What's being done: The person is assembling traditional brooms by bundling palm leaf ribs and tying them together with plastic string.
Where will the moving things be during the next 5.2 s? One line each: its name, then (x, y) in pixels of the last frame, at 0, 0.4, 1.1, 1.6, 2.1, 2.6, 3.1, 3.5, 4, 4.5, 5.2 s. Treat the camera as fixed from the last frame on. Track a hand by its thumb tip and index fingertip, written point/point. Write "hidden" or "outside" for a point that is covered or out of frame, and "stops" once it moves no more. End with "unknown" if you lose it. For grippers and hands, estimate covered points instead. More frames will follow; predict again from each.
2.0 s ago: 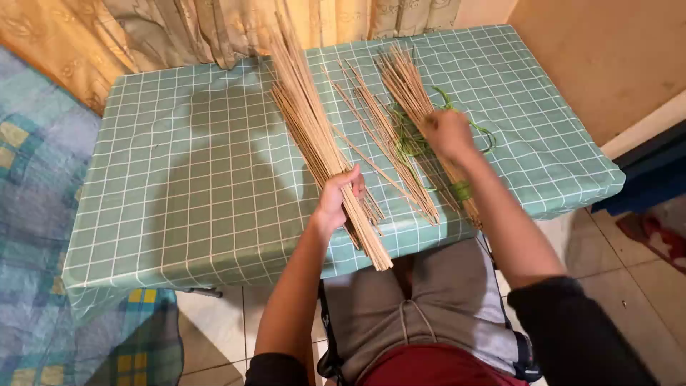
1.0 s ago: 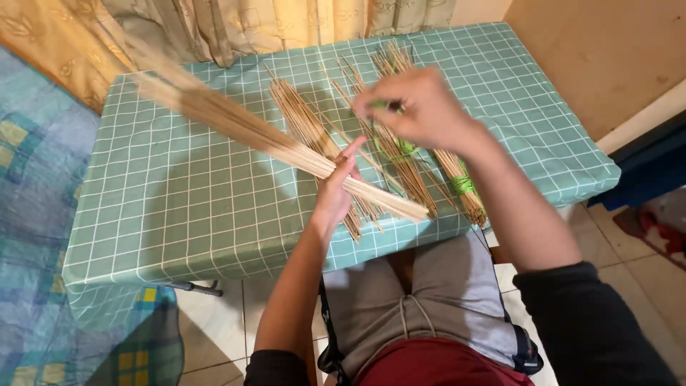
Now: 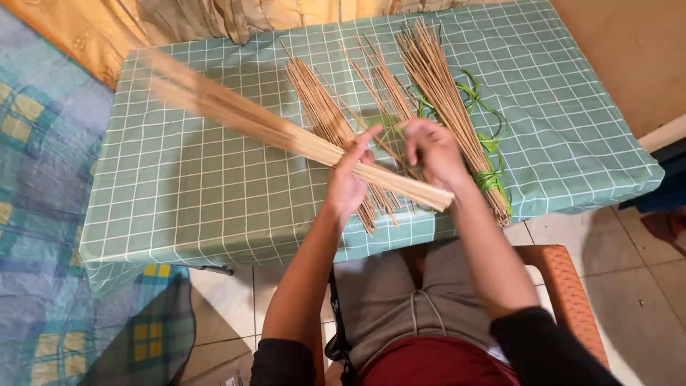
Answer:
thick bundle of palm leaf ribs: (295, 139) (304, 156) (305, 158) (303, 158) (318, 126) (285, 126) (279, 137) (257, 158) (263, 159) (287, 160) (252, 139)
green plastic string: (394, 142) (402, 150) (397, 171) (395, 179) (399, 204) (390, 188) (384, 173) (372, 150) (374, 154) (362, 151) (379, 166)
left hand: (362, 141)/(380, 128) (352, 136)/(373, 143) (354, 138)/(387, 151) (351, 139)/(383, 154) (383, 163)/(398, 184) (366, 146)/(367, 149) (361, 143)/(366, 147) (334, 129)/(350, 140) (343, 131)/(354, 143) (323, 137)/(339, 141) (366, 146)/(368, 151)
right hand: (416, 134)/(408, 126) (405, 164)/(400, 161) (399, 177)/(395, 180) (390, 179)/(384, 193) (418, 195)/(417, 191) (401, 185)/(401, 186) (394, 178)/(389, 178) (400, 202)/(383, 197) (409, 183)/(395, 180) (399, 186)/(395, 180) (402, 153)/(391, 147)

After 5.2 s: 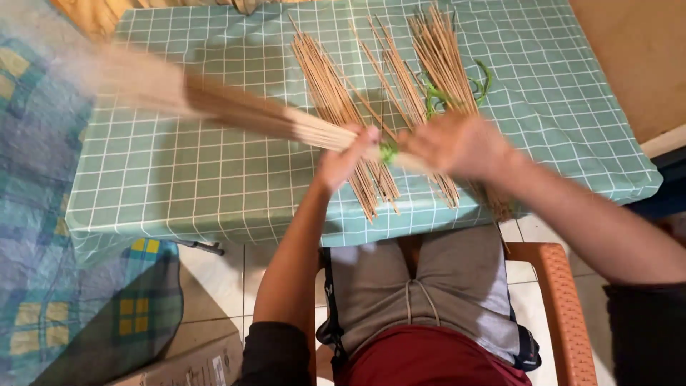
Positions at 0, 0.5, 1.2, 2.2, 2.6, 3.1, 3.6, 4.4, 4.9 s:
thick bundle of palm leaf ribs: (257, 116) (287, 113) (247, 140) (258, 145) (265, 126) (266, 130) (270, 120) (265, 116) (267, 114)
green plastic string: (387, 152) (389, 161) (398, 150) (402, 169) (408, 162) (406, 160) (405, 170) (402, 164) (403, 163)
left hand: (375, 131)/(376, 137) (364, 131)/(371, 138) (387, 134)/(395, 134) (397, 169)/(404, 152) (401, 152)/(397, 147) (407, 161)/(409, 155) (411, 158)/(404, 154) (406, 156)/(400, 155) (412, 168)/(398, 175)
right hand: (413, 140)/(402, 133) (407, 126)/(399, 122) (400, 147)/(397, 147) (414, 161)/(438, 152) (411, 164)/(424, 163) (414, 164)/(413, 160) (410, 172)/(408, 162) (409, 169)/(412, 161) (412, 170)/(406, 157)

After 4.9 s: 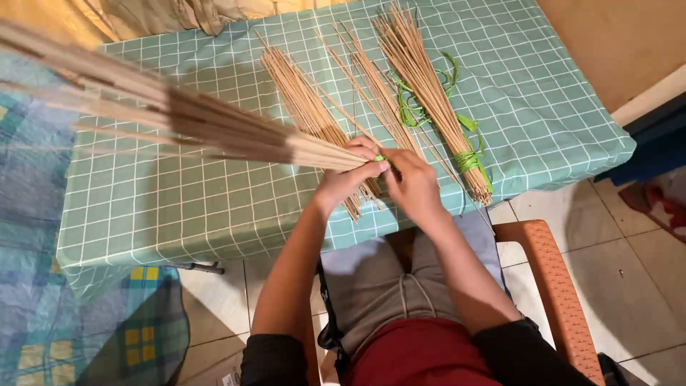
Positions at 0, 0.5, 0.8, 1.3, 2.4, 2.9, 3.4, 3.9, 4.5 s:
thick bundle of palm leaf ribs: (227, 129) (243, 112) (255, 108) (271, 96) (447, 74) (434, 84) (409, 104) stops
green plastic string: (379, 160) (376, 174) (371, 170) (365, 177) (457, 146) (460, 134) (450, 153) stops
thin bunch of palm leaf ribs: hidden hidden hidden hidden hidden hidden (386, 110) (382, 102) (299, 120)
left hand: (388, 163)/(376, 172) (373, 157)/(361, 164) (360, 146)/(346, 143) (360, 143)/(338, 133) (349, 140)/(349, 132) (326, 132)/(326, 130) (333, 135)/(322, 130) (341, 134)/(340, 133) (353, 131)/(363, 154)
right hand: (388, 166)/(381, 154) (383, 170)/(381, 171) (383, 169)/(386, 176) (382, 183)/(383, 180) (438, 153)/(445, 125) (446, 149)/(454, 128) (409, 160)/(414, 142) (416, 156)/(413, 146) (379, 178)/(369, 166)

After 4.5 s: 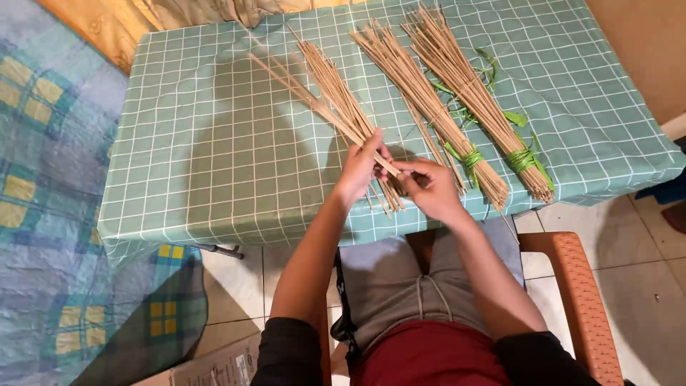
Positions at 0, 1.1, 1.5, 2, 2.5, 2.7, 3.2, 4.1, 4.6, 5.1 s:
thick bundle of palm leaf ribs: (431, 109) (485, 86) (476, 92) (473, 100) stops
green plastic string: (472, 159) (495, 145) stops
thin bunch of palm leaf ribs: (327, 116) (297, 124) (299, 125) (303, 130) (305, 127) (307, 119) (299, 111) (324, 104) (328, 105) (330, 106)
pile of loose palm leaf ribs: (349, 113) (349, 113) (349, 113) (349, 113) (349, 113) (349, 113) (349, 113) (357, 118) (371, 122) (374, 133)
left hand: (379, 129)/(388, 153) (339, 119)/(354, 141) (341, 119)/(356, 141) (334, 117)/(350, 138) (342, 118)/(358, 140) (358, 120)/(371, 143) (343, 118)/(362, 140) (339, 138)/(356, 138) (344, 142)/(359, 142) (343, 141)/(357, 144)
right hand: (402, 178)/(393, 165) (485, 149)/(501, 130) (477, 156)/(492, 133) (423, 179)/(416, 155) (428, 176)/(426, 161) (415, 178)/(415, 166) (399, 187)/(401, 182) (393, 180)/(401, 162) (427, 163)/(425, 158) (430, 160)/(426, 156)

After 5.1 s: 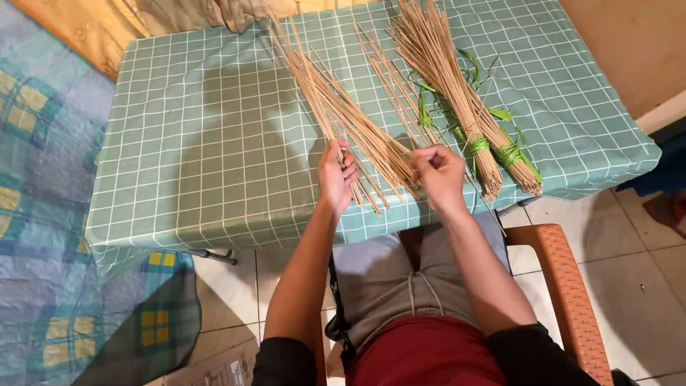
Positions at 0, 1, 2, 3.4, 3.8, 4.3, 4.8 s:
thin bunch of palm leaf ribs: (318, 107) (315, 111) (329, 113) (331, 101) (326, 111) (313, 112) (317, 114)
pile of loose palm leaf ribs: (364, 134) (364, 134) (364, 134) (354, 133) (346, 132) stops
left hand: (333, 141)/(346, 144) (319, 137)/(341, 152) (339, 144)/(357, 155) (337, 143)/(359, 153) (334, 140)/(354, 150) (361, 141)/(355, 150) (363, 144)/(358, 155)
right hand: (418, 158)/(414, 154) (377, 207)/(370, 199) (365, 233)/(367, 202) (415, 172)/(408, 158) (409, 172)/(407, 150) (372, 198)/(365, 180) (370, 198)/(363, 183)

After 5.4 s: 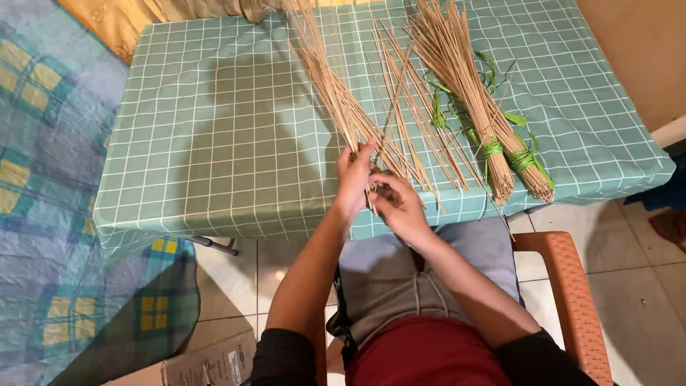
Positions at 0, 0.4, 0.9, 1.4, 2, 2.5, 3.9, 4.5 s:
thin bunch of palm leaf ribs: (336, 107) (337, 108) (340, 112) (321, 109) (338, 102) (339, 103) (343, 103) (326, 107)
left hand: (371, 139)/(349, 149) (352, 132)/(371, 155) (345, 135)/(373, 149) (320, 134)/(350, 147) (339, 133)/(369, 143) (347, 137)/(371, 142) (361, 131)/(368, 147) (325, 133)/(354, 150)
right hand: (376, 193)/(371, 178) (378, 192)/(382, 176) (372, 197)/(374, 181) (368, 204)/(372, 187) (374, 206)/(384, 194) (398, 188)/(404, 174) (376, 198)/(371, 182) (370, 233)/(373, 211)

